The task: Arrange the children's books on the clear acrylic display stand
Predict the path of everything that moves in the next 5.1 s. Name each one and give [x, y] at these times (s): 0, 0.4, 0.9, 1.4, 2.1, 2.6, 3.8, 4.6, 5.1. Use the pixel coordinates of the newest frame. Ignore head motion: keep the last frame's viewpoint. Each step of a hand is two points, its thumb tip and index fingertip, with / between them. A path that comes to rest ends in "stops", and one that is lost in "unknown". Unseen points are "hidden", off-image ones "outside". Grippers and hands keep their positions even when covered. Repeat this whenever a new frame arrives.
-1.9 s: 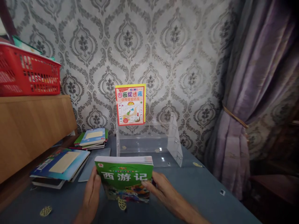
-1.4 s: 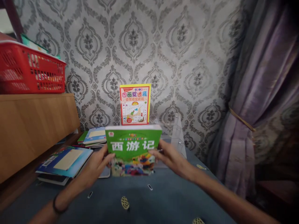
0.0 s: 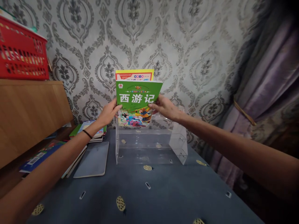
green Journey to the West book: [137, 104] [135, 107] [136, 111] stops
left hand: [122, 106]/[122, 106] [121, 109]/[122, 110] [121, 111]/[118, 115] [120, 112]/[118, 110] [120, 111]/[118, 109] [119, 111]/[117, 105] [120, 112]/[117, 107] stops
right hand: [146, 105]/[147, 100] [145, 108]/[146, 103] [145, 111]/[146, 106] [146, 111]/[148, 109] [146, 112]/[149, 108] stops

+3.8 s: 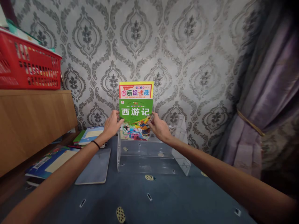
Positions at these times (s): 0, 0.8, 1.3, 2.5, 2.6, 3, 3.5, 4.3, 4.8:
left hand: [122, 119]/[119, 114] [121, 118]/[120, 115] [121, 118]/[119, 115] [115, 124]/[115, 121] [117, 121]/[116, 117] [113, 125]/[112, 121] [96, 161]/[97, 161] [95, 173]/[96, 165] [95, 175]/[93, 167]
right hand: [149, 122]/[150, 114] [149, 122]/[150, 115] [149, 121]/[149, 114] [149, 123]/[150, 122] [149, 123]/[150, 122] [140, 125]/[138, 119] [137, 129]/[133, 120] [138, 132]/[134, 123] [140, 134]/[137, 125]

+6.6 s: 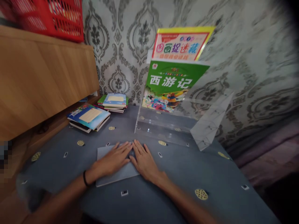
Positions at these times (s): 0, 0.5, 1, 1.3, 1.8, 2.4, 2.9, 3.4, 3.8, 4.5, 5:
grey-blue notebook: [118, 166] [124, 157] [123, 156] [141, 161] [130, 169] [132, 169] [128, 164] [125, 160] [132, 154] [148, 146] [156, 141]
left hand: [128, 158]/[133, 146] [112, 166]/[114, 144] [118, 140]/[115, 144] [119, 159]/[121, 159] [115, 182]/[125, 178] [115, 182]/[126, 178] [107, 165]/[118, 159] [116, 148]/[112, 139] [121, 140]/[121, 134] [144, 90]/[141, 86] [153, 76]/[150, 75]
right hand: [130, 155]/[130, 143] [130, 156]/[131, 144] [142, 148]/[140, 138] [157, 157]/[148, 153] [147, 178]/[134, 175] [121, 154]/[119, 143] [136, 161]/[132, 151] [135, 165]/[132, 152] [144, 147]/[141, 146] [160, 145]/[158, 150] [170, 143]/[168, 149]

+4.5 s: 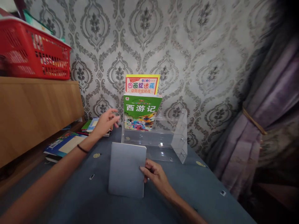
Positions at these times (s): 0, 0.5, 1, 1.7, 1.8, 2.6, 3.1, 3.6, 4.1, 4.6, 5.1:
green Journey to the West book: [141, 113] [141, 112] [130, 108] [142, 96] stops
grey-blue notebook: [128, 170] [134, 163] [151, 103] [140, 113] [140, 114] stops
blue carp storybook: [63, 146] [63, 146] [63, 146] [63, 146] [63, 146] [63, 146] [63, 146] [63, 146] [63, 146] [68, 145] [73, 151]
left hand: [121, 118]/[119, 113] [128, 105]/[125, 104] [127, 103]/[126, 102] [126, 107]/[127, 103] [126, 107]/[126, 103] [127, 112]/[127, 111] [128, 113]/[127, 112] [127, 114]/[127, 113] [105, 141]/[104, 136] [78, 155]/[78, 147] [84, 166]/[89, 157]
right hand: [140, 166]/[141, 172] [147, 162]/[148, 169] [161, 109]/[165, 113] [149, 112]/[152, 115] [149, 113]/[152, 117] [150, 116]/[152, 117] [151, 116]/[150, 117] [150, 118]/[149, 117] [140, 142]/[139, 142] [119, 178]/[117, 182] [116, 177]/[115, 176]

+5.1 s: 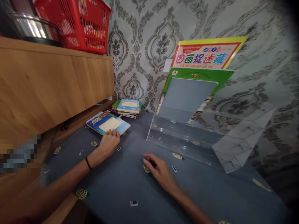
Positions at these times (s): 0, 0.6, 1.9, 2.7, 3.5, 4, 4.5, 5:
blue carp storybook: [109, 124] [124, 158] [135, 168] [143, 168] [143, 166] [142, 169] [142, 175] [154, 171]
white paper card: [97, 118] [101, 143] [108, 122] stops
left hand: [114, 139]/[118, 133] [154, 194]/[158, 187] [98, 114]/[98, 113] [140, 168]/[145, 159] [138, 165]/[141, 153] [131, 162]/[130, 150] [134, 199]/[139, 177] [132, 167]/[133, 170]
right hand: [143, 159]/[141, 157] [144, 162]/[147, 154] [159, 170]/[159, 173] [152, 167]/[148, 159] [146, 169]/[151, 152] [146, 169]/[150, 155] [148, 177]/[150, 161] [178, 173]/[162, 171]

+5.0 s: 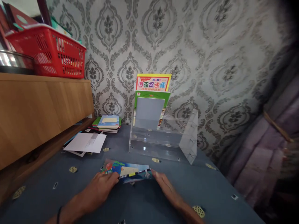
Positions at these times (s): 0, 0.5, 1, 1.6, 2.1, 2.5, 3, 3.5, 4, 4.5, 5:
blue carp storybook: [128, 172] [137, 166] [134, 172] [131, 195] [132, 197] [132, 196] [128, 187] [130, 187] [129, 197] [129, 196] [132, 194]
left hand: [115, 182]/[118, 185] [119, 161]/[117, 169] [116, 161]/[113, 170] [117, 172]/[118, 170] [112, 164]/[115, 156] [111, 166]/[115, 158] [117, 166]/[121, 164] [117, 165]/[120, 164] stops
right hand: [152, 173]/[142, 177] [156, 168]/[154, 163] [150, 176]/[145, 172] [145, 182]/[151, 189] [112, 185]/[110, 173] [113, 181]/[115, 163] [119, 179]/[122, 162] [131, 178]/[133, 163] [135, 207]/[133, 181] outside/[118, 204] outside

